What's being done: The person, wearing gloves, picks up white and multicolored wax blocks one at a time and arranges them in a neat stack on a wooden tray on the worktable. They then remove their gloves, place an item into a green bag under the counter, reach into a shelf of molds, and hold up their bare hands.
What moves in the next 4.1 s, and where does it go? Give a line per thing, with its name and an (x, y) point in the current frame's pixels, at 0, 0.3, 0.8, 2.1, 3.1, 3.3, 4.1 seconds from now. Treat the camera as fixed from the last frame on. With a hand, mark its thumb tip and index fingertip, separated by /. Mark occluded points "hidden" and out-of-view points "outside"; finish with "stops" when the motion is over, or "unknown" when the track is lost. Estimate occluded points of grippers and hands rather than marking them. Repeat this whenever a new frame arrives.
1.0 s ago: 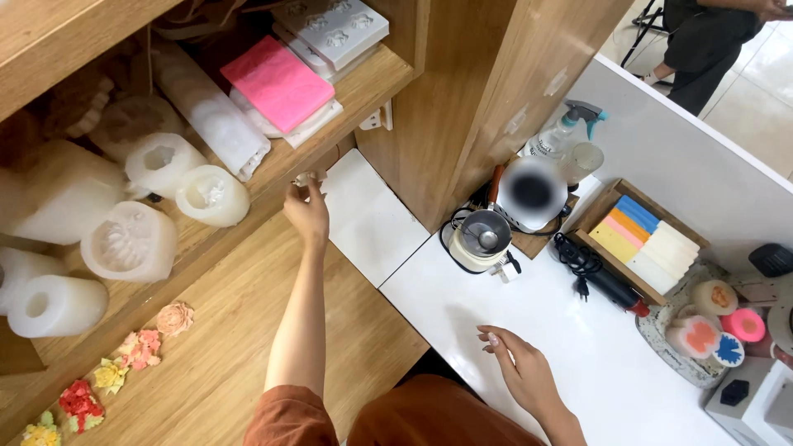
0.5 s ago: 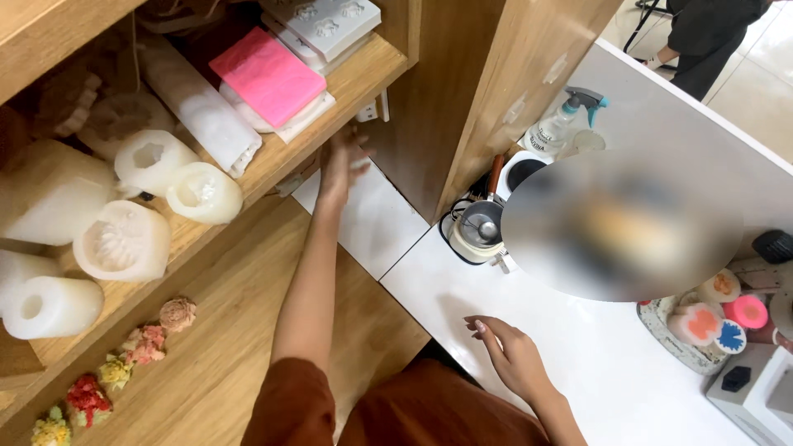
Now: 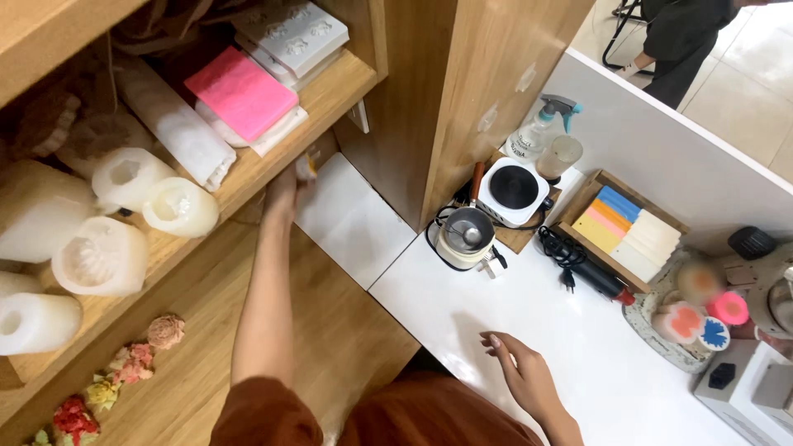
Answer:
white power socket with red wires: (306, 165) (334, 216) (399, 286) (196, 174) (196, 174) hidden hidden
left hand: (299, 150)/(311, 157) (345, 208)/(331, 207) (394, 306)/(379, 261) (114, 92)/(49, 72) (570, 277)/(577, 261) (656, 366)/(705, 372) (597, 299)/(649, 287)
right hand: (491, 338)/(481, 336) (499, 347)/(492, 343) (483, 366)/(477, 342) (472, 370)/(463, 357) (612, 420)/(604, 357) (622, 418)/(661, 401) outside

